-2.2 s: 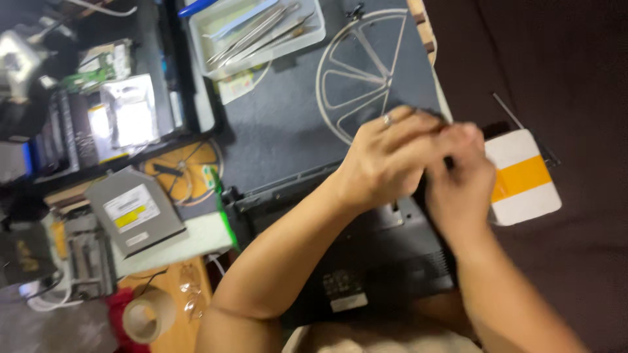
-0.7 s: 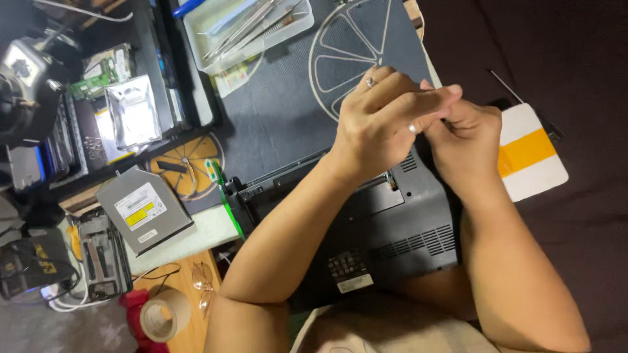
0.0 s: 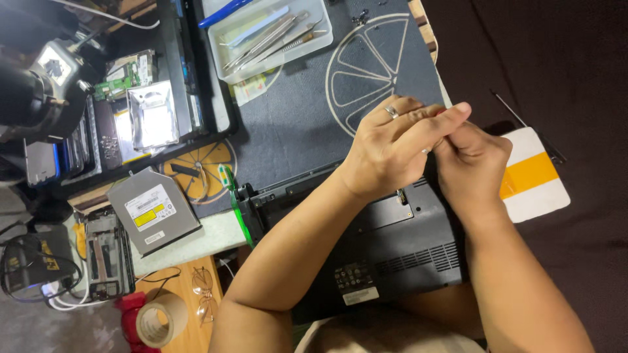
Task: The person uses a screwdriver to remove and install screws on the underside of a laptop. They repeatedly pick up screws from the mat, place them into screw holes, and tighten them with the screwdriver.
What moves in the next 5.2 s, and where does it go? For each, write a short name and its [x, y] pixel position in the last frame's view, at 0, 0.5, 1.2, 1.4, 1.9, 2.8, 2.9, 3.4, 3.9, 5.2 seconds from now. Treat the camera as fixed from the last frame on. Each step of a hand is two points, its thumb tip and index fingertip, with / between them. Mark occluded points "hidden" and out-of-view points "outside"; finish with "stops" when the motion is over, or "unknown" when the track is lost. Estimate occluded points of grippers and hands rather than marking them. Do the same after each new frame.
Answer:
black laptop: [358, 231] [359, 228] [359, 228] [360, 227] [361, 222] [442, 224] [455, 226] [458, 210] [440, 219] [418, 215]
silver screwdriver with red cap: hidden hidden hidden [442, 93] [203, 203] [245, 203] [257, 201] [283, 181] [287, 177] [324, 161]
left hand: [428, 125]/[461, 101] [435, 122]/[459, 94] [426, 123]/[458, 107] [430, 94]/[440, 82] [224, 190]/[207, 163] [293, 204]/[271, 193] [309, 208]/[289, 195] [307, 179]/[301, 169] [313, 176]/[294, 179] [309, 147]/[321, 118]
right hand: [429, 124]/[434, 120] [427, 126]/[427, 117] [428, 123]/[434, 114] [473, 97]/[469, 83] [449, 118]/[445, 113] [528, 108]/[526, 109] [533, 110]/[531, 111] [537, 112]/[542, 107] [478, 72]/[491, 52] [386, 27]/[383, 21]

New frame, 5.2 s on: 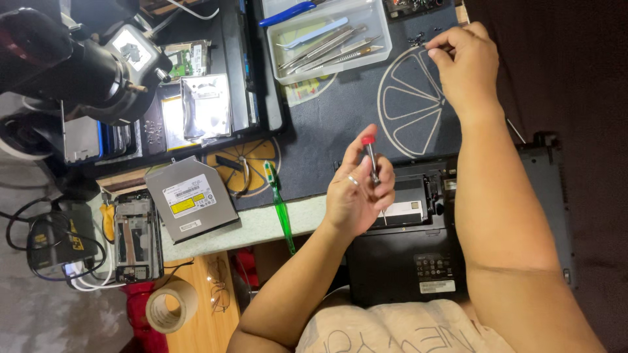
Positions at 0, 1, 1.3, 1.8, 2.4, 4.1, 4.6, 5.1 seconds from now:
silver screwdriver with red cap: [375, 171] [403, 178] [399, 175] [408, 177] [404, 173] [335, 158] [339, 162] [341, 164]
left hand: [365, 157]/[374, 131] [411, 186]/[387, 133] [407, 181]/[385, 131] [421, 199]/[394, 130] [419, 197]/[385, 125] [326, 158]/[298, 135] [326, 159]/[300, 135] [331, 159]/[304, 133]
right hand: [435, 53]/[434, 48] [446, 41]/[449, 41] [446, 41]/[448, 40] [430, 49]/[437, 49] [426, 48]/[430, 51] unknown

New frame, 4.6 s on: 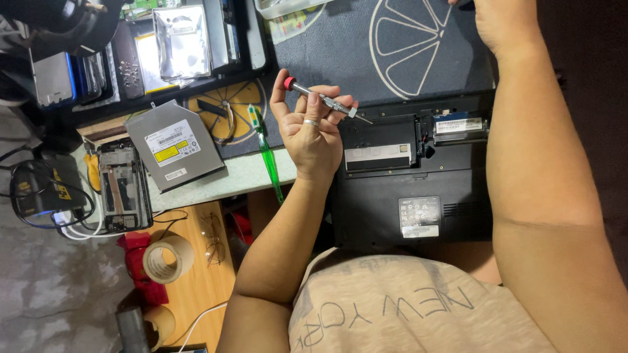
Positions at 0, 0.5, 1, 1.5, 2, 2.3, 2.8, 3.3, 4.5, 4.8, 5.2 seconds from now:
silver screwdriver with red cap: [327, 100] [329, 101] [338, 104] [341, 104] [339, 101] [338, 107] [310, 53] [338, 10] [336, 5] stops
left hand: [312, 95]/[285, 71] [317, 94]/[288, 68] [331, 98]/[302, 68] [335, 96]/[307, 67] [331, 97]/[302, 68] [331, 99]/[304, 70] [313, 52]/[270, 34] [340, 9]/[304, 11] stops

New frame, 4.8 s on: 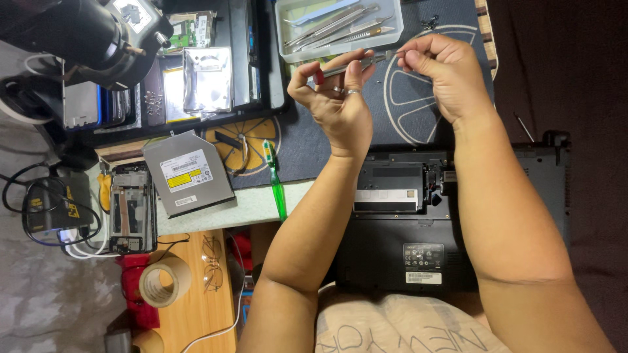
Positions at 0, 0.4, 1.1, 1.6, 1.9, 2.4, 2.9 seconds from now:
left hand: [357, 65]/[323, 64] [356, 66]/[324, 67] [357, 70]/[324, 70] [359, 71]/[326, 70] [360, 70]/[320, 61] [360, 68]/[311, 53] [363, 69]/[315, 54]
right hand: [408, 54]/[402, 53] [410, 52]/[406, 52] [406, 58]/[410, 53] [405, 60]/[413, 54] [402, 64]/[412, 58] [397, 71]/[402, 59] [396, 71]/[401, 64]

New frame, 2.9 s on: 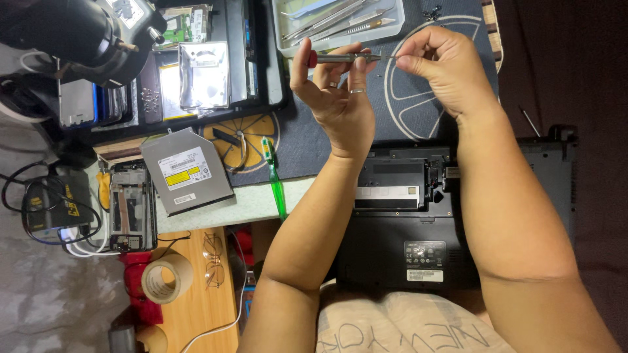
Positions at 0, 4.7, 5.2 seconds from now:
silver screwdriver with red cap: [349, 59] [374, 185] hidden
left hand: [362, 62]/[312, 47] [371, 180]/[373, 170] [374, 182]/[380, 174]

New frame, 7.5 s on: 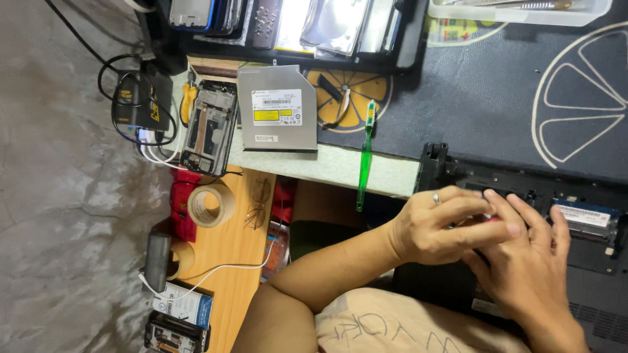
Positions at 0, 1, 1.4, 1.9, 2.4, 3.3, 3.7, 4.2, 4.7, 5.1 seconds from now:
silver screwdriver with red cap: [491, 220] [492, 211] [486, 218] hidden hidden [429, 99] [404, 135] [413, 158] [414, 161] [416, 155]
left hand: [489, 237]/[510, 223] [489, 208]/[519, 219] [484, 221]/[524, 230] [471, 203]/[501, 200] [471, 185]/[496, 183] [424, 85]/[401, 52] [400, 124]/[381, 93] [415, 151]/[398, 117] [416, 155]/[399, 120] [417, 148]/[398, 112]
right hand: [461, 252]/[473, 213] [465, 215]/[475, 200] [465, 205]/[468, 202] [473, 194]/[473, 191] [476, 187]/[474, 180] [540, 73]/[548, 68] [539, 72]/[549, 72] [464, 168]/[469, 164] [467, 171]/[473, 168] [500, 137]/[506, 133]

